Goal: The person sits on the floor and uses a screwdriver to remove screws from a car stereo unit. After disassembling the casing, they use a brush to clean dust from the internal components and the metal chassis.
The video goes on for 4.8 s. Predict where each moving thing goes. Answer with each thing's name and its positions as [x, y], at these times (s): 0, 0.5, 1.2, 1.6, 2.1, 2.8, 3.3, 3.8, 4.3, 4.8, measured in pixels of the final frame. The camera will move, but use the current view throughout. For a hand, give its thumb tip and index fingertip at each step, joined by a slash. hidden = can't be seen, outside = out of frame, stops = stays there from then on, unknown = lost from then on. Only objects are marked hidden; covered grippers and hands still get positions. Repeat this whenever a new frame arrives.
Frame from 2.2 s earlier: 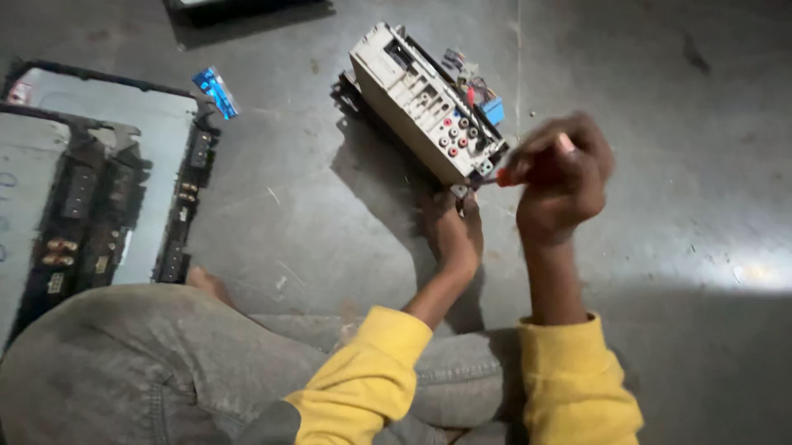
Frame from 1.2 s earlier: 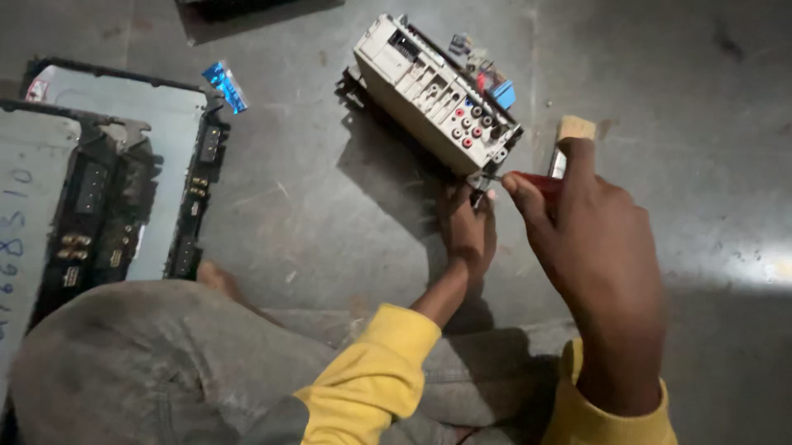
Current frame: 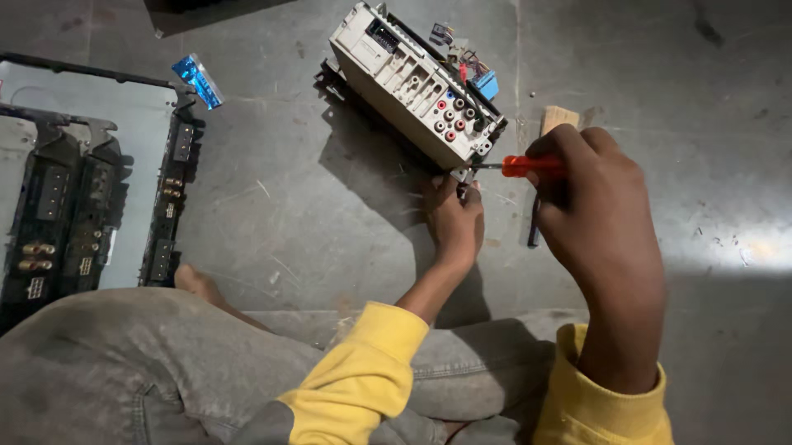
red-handled screwdriver: [525, 166] [524, 164] [500, 160] [515, 152] [539, 149] [523, 142] [511, 154] [517, 150] [496, 151] [497, 149]
right hand: [541, 180]/[543, 151] [539, 175]/[541, 148] [521, 114]/[497, 151] [582, 120]/[521, 128] [560, 120]/[516, 131] [573, 108]/[524, 127] [582, 104]/[545, 151] [559, 99]/[514, 154] [508, 107]/[529, 123] [520, 121]/[525, 128]

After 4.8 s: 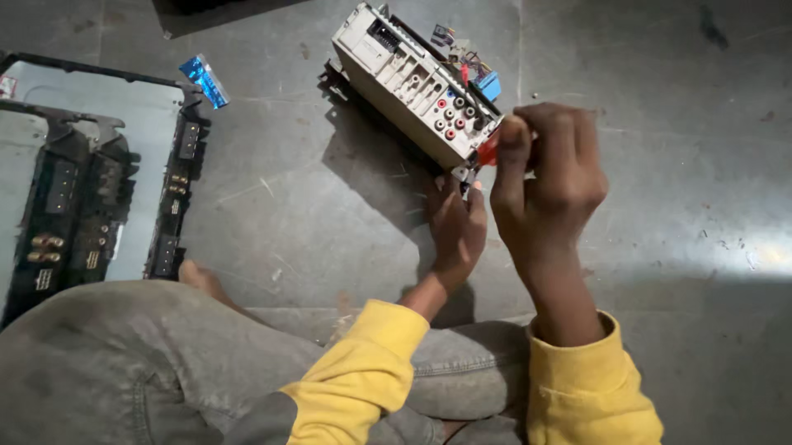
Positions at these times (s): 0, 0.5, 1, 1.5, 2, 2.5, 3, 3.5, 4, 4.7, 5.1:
red-handled screwdriver: [490, 150] [527, 133] [506, 131] [512, 128] [511, 128] [518, 125] [517, 130] [519, 132] [513, 125] [513, 124] [526, 127]
right hand: [513, 122]/[518, 129] [506, 113]/[553, 115] [509, 120]/[524, 88] [525, 128]/[539, 95] [531, 119]/[539, 91] [506, 112]/[540, 90] [505, 113]/[540, 91] [526, 114]/[561, 86] [531, 117]/[544, 78] [524, 117]/[537, 79] [510, 131]/[552, 94]

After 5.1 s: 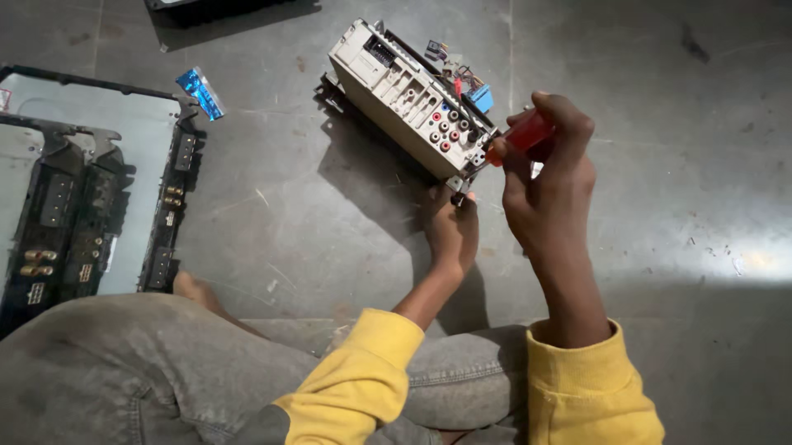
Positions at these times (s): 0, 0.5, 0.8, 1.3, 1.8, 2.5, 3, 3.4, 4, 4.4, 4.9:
red-handled screwdriver: [520, 137] [511, 133] [519, 129] [534, 135] [595, 135] [600, 140] [584, 143] [593, 135] [604, 134] [598, 139] [544, 182]
car stereo unit with mounting frame: [412, 104] [409, 102] [407, 103] [407, 102] [408, 101] [408, 99] [413, 96] [441, 100] [502, 106] [521, 104] [506, 119]
left hand: [471, 197]/[464, 180] [472, 201]/[458, 175] [469, 201]/[457, 177] [471, 212]/[471, 179] [462, 189]/[445, 178] [337, 97]/[296, 93] [401, 94]/[320, 39] [444, 110]/[361, 69] [443, 162]/[464, 139] [471, 200]/[514, 164] [426, 192]/[438, 183]
right hand: [505, 141]/[545, 106] [510, 149]/[527, 101] [531, 126]/[556, 90] [527, 126]/[575, 100] [618, 120]/[678, 103] [636, 121]/[688, 100] [619, 117]/[664, 103] [620, 116]/[679, 109] [636, 114]/[687, 118] [614, 127]/[669, 109] [548, 163]/[594, 156]

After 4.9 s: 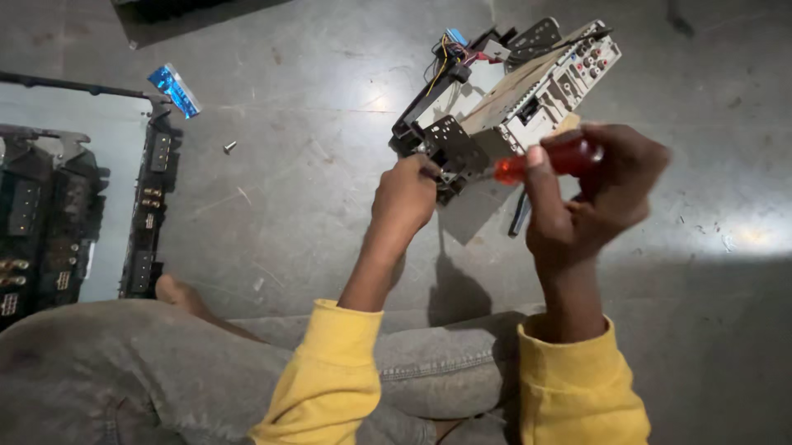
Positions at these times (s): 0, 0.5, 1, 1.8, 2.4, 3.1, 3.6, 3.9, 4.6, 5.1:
red-handled screwdriver: [542, 163] [523, 142] [521, 155] [503, 163] [503, 164] [521, 164] [517, 169] [525, 169] [516, 172] [506, 179]
left hand: [422, 177]/[434, 167] [429, 185]/[443, 158] [431, 190]/[443, 160] [441, 179]/[445, 157] [450, 171]/[452, 156] [450, 176]/[472, 159] [463, 174]/[470, 159] [466, 170]/[469, 157] [464, 172]/[466, 156] [461, 176]/[469, 161]
right hand: [547, 143]/[596, 134] [515, 129]/[563, 123] [513, 123]/[564, 136] [556, 142]/[536, 145] [574, 114]/[545, 153] [587, 117]/[561, 131] [627, 104]/[574, 161] [598, 142]/[567, 148] [542, 138]/[574, 159] [518, 195]/[514, 165]

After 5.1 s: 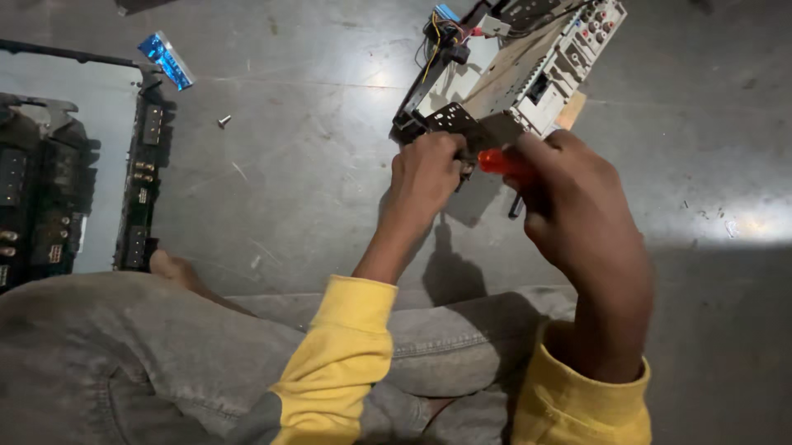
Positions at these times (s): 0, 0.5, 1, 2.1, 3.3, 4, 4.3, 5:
red-handled screwdriver: [501, 162] [514, 156] [526, 150] [526, 158] [516, 161] [521, 166] [529, 161] [539, 183]
right hand: [513, 178]/[509, 147] [517, 146]/[540, 146] [520, 139]/[554, 121] [552, 136]/[571, 153] [540, 165]/[544, 144] [543, 182]/[541, 148] [525, 168]/[560, 134] [530, 184]/[569, 162]

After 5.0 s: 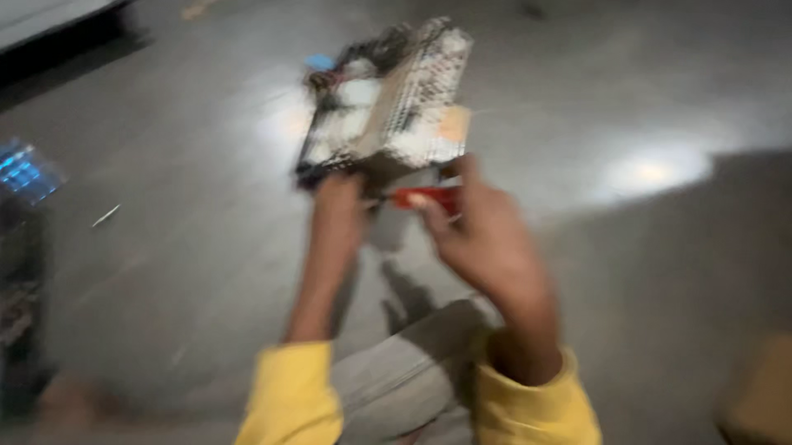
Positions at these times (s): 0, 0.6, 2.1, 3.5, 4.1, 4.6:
red-handled screwdriver: [423, 198] [434, 188] [416, 182] [398, 159] [402, 158] [407, 158]
left hand: [365, 195]/[359, 176] [376, 195]/[370, 179] [363, 191]/[360, 177] [355, 186]/[346, 167] [359, 189]/[351, 163] [316, 181]/[304, 168]
right hand: [415, 200]/[444, 173] [446, 212]/[441, 164] [421, 196]/[423, 156] [420, 142]/[433, 142] [427, 138]/[439, 140] [430, 138]/[441, 141]

